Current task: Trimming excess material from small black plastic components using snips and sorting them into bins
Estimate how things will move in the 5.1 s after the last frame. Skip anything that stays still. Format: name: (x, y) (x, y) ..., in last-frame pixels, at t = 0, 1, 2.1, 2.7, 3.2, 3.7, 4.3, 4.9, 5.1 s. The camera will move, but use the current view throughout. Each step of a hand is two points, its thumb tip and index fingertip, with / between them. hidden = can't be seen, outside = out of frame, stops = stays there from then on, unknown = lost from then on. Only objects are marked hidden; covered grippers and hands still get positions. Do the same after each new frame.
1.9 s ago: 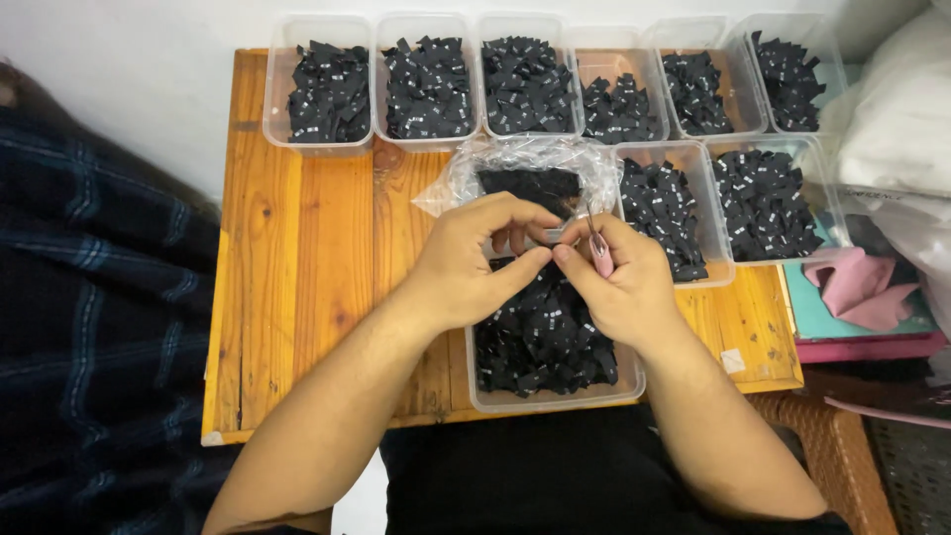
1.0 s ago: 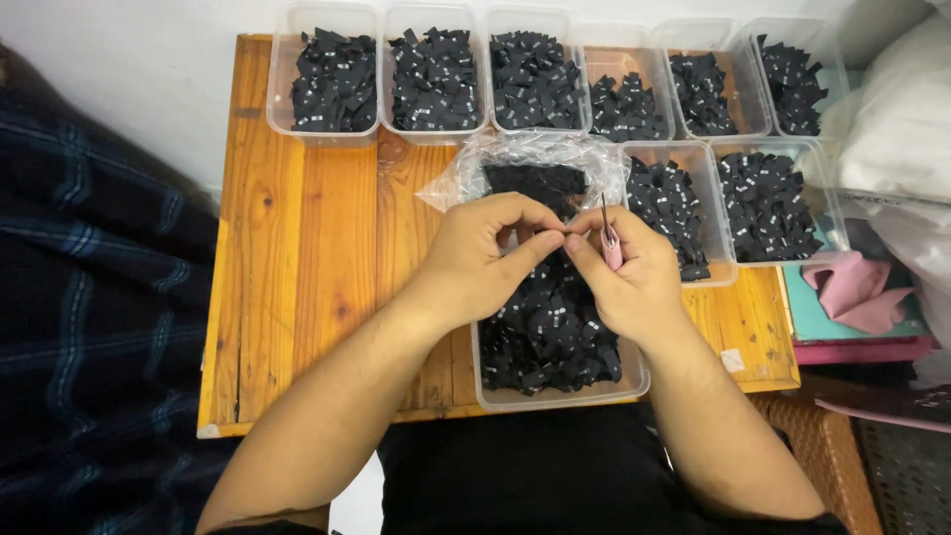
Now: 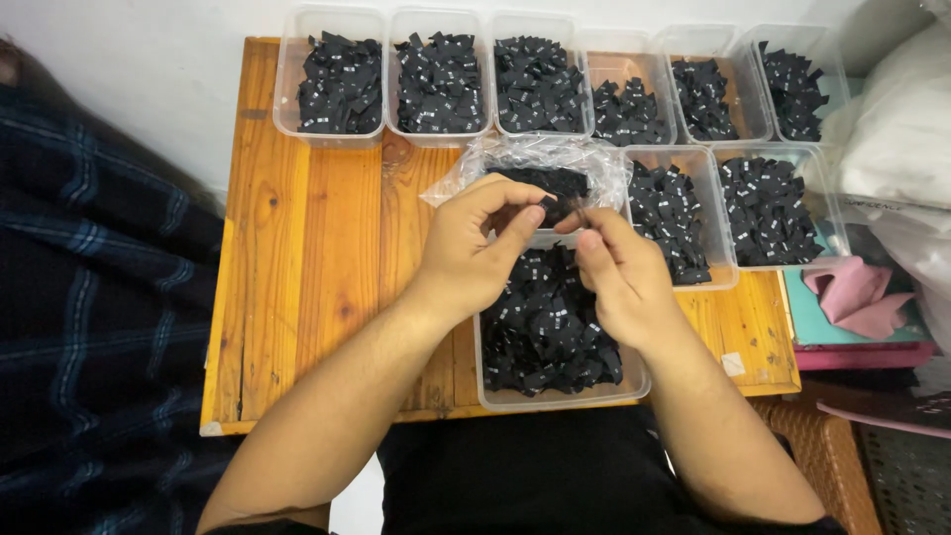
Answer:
pink-handled thread snips: (585, 227) (574, 231) (586, 229) (591, 239) (617, 225) (630, 221) (625, 225) (613, 230) (608, 233)
small black tag piece: (548, 205) (547, 208) (537, 192) (510, 114) hidden hidden hidden hidden hidden
small black tag piece: hidden hidden hidden hidden hidden hidden (527, 225) (482, 184) (367, 112)
left hand: (538, 204)/(547, 197) (540, 204)/(547, 198) (529, 200)/(544, 178) (522, 125)/(530, 102) (515, 258)/(531, 246) (529, 270)/(527, 271) (517, 226)/(530, 209) (488, 192)/(478, 169) (359, 118)/(361, 111)
right hand: (590, 229)/(558, 230) (570, 230)/(553, 242) (577, 225)/(557, 225) (578, 239)/(557, 236) (597, 239)/(592, 219) (628, 218)/(593, 215) (608, 229)/(586, 220) (592, 237)/(576, 225) (581, 241)/(571, 233)

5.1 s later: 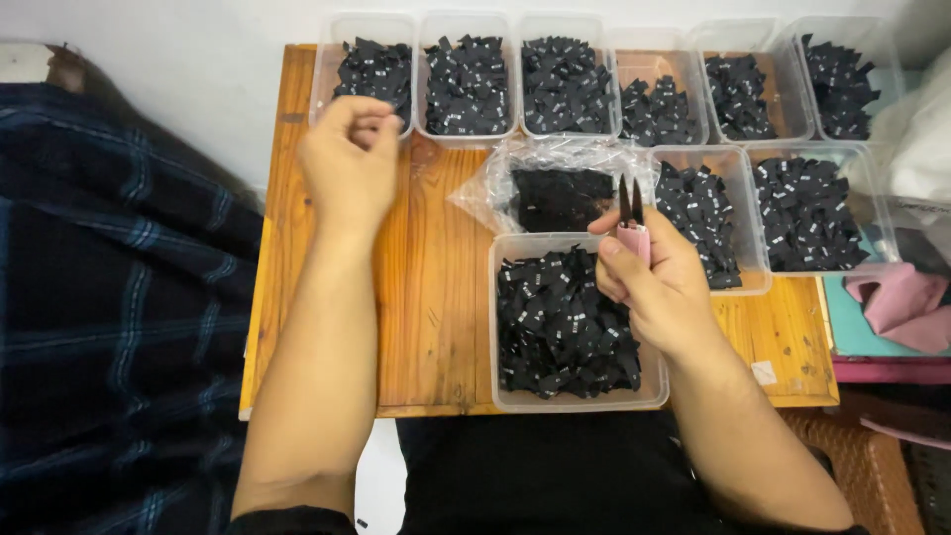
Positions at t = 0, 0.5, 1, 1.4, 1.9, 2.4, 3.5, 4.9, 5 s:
pink-handled thread snips: (633, 233) (627, 235) (634, 234) (634, 236) (664, 232) (652, 248) (585, 255) stops
small black tag piece: hidden hidden hidden hidden (586, 244) (595, 251) (553, 224) stops
left hand: (389, 120)/(392, 113) (371, 124)/(378, 108) (566, 296)/(570, 283) (551, 283)/(569, 274) (568, 250)/(575, 224) (575, 257)/(577, 225) (549, 222)/(555, 210) (550, 227)/(555, 228) (551, 228)/(556, 231)
right hand: (606, 241)/(596, 234) (598, 243)/(592, 235) (604, 241)/(594, 230) (605, 241)/(596, 232) (624, 240)/(616, 225) (603, 256)/(605, 244) (575, 260)/(569, 246) (585, 256)/(572, 258) (585, 253)/(571, 258)

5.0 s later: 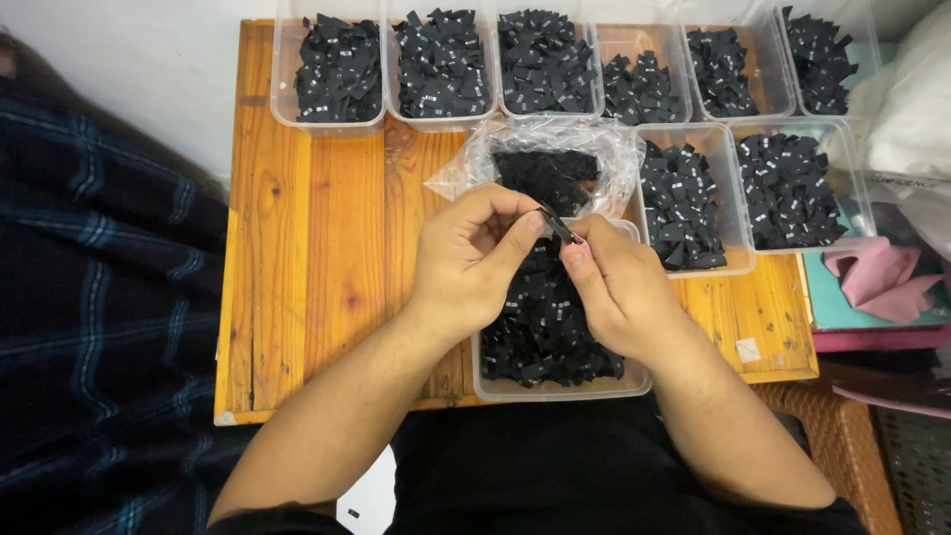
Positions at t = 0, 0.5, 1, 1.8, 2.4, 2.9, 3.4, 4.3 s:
pink-handled thread snips: (572, 238) (571, 239) (570, 238) (572, 236) (572, 241) (572, 241) (571, 240) (591, 226)
small black tag piece: (542, 213) (542, 216) (544, 216) (549, 218) (549, 219) (549, 222) (549, 222) (562, 228)
right hand: (574, 237)/(559, 242) (578, 242)/(558, 249) (574, 242)/(559, 251) (579, 241)/(564, 257) (577, 238)/(561, 250) (579, 242)/(563, 261) (579, 242)/(561, 258) (604, 231)/(575, 250)

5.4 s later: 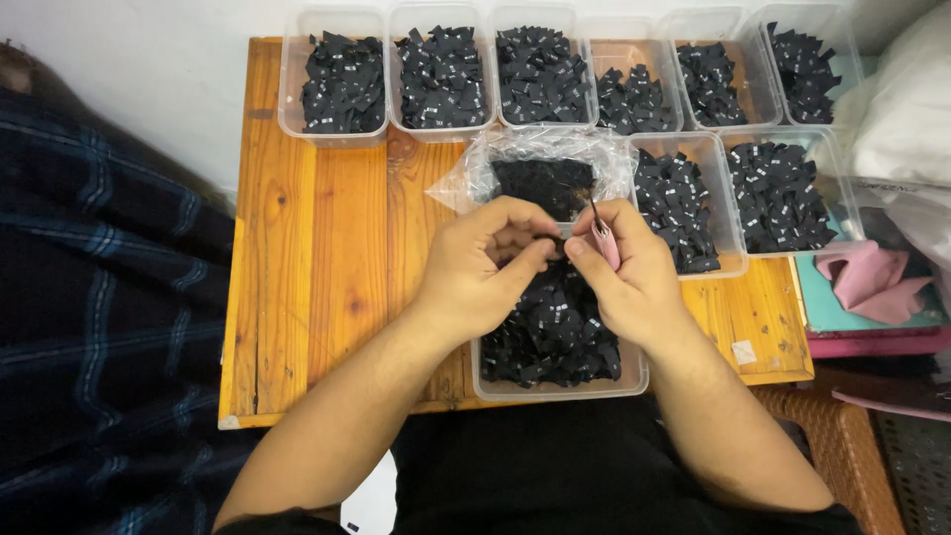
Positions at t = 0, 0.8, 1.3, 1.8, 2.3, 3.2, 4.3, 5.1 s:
pink-handled thread snips: (602, 235) (606, 231) (616, 235) (613, 244) (615, 243) (614, 241) (605, 244) (581, 251)
left hand: (549, 242)/(554, 223) (545, 239)/(546, 231) (553, 239)/(547, 225) (562, 249)/(556, 240) (564, 253)/(561, 243) (567, 256)/(563, 235) (557, 247)/(558, 247) (546, 234)/(550, 242)
right hand: (574, 239)/(577, 225) (583, 249)/(580, 224) (580, 245)/(574, 231) (572, 252)/(570, 242) (571, 249)/(572, 242) (577, 247)/(577, 247) (571, 253)/(571, 253) (551, 268)/(558, 259)

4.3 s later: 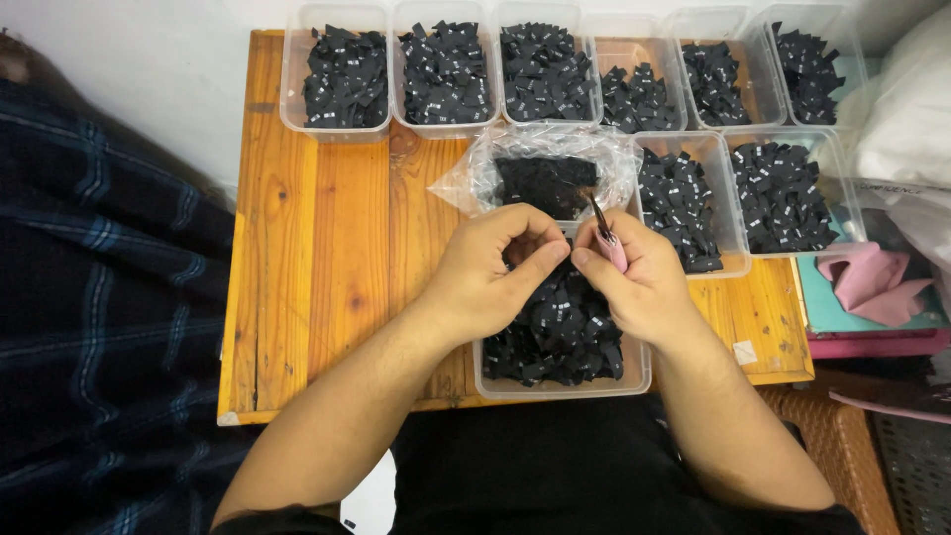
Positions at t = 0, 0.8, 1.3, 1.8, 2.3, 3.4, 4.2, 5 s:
pink-handled thread snips: (609, 242) (584, 250) (587, 246) (578, 238) (575, 241) (583, 248) (583, 234) (576, 243)
small black tag piece: (569, 245) (561, 239) (560, 234) (546, 225) (543, 225) (553, 233) (551, 224) (554, 233)
left hand: (562, 245)/(562, 245) (551, 232)/(554, 240) (552, 229)/(555, 237) (535, 218)/(541, 221) (530, 219)/(539, 225) (544, 225)/(546, 228) (541, 226)/(542, 212) (554, 237)/(550, 222)
right hand: (574, 251)/(574, 251) (554, 267)/(561, 258) (562, 254)/(562, 252) (570, 241)/(558, 249) (564, 242)/(556, 247) (567, 246)/(566, 258) (584, 234)/(563, 247) (569, 243)/(562, 252)

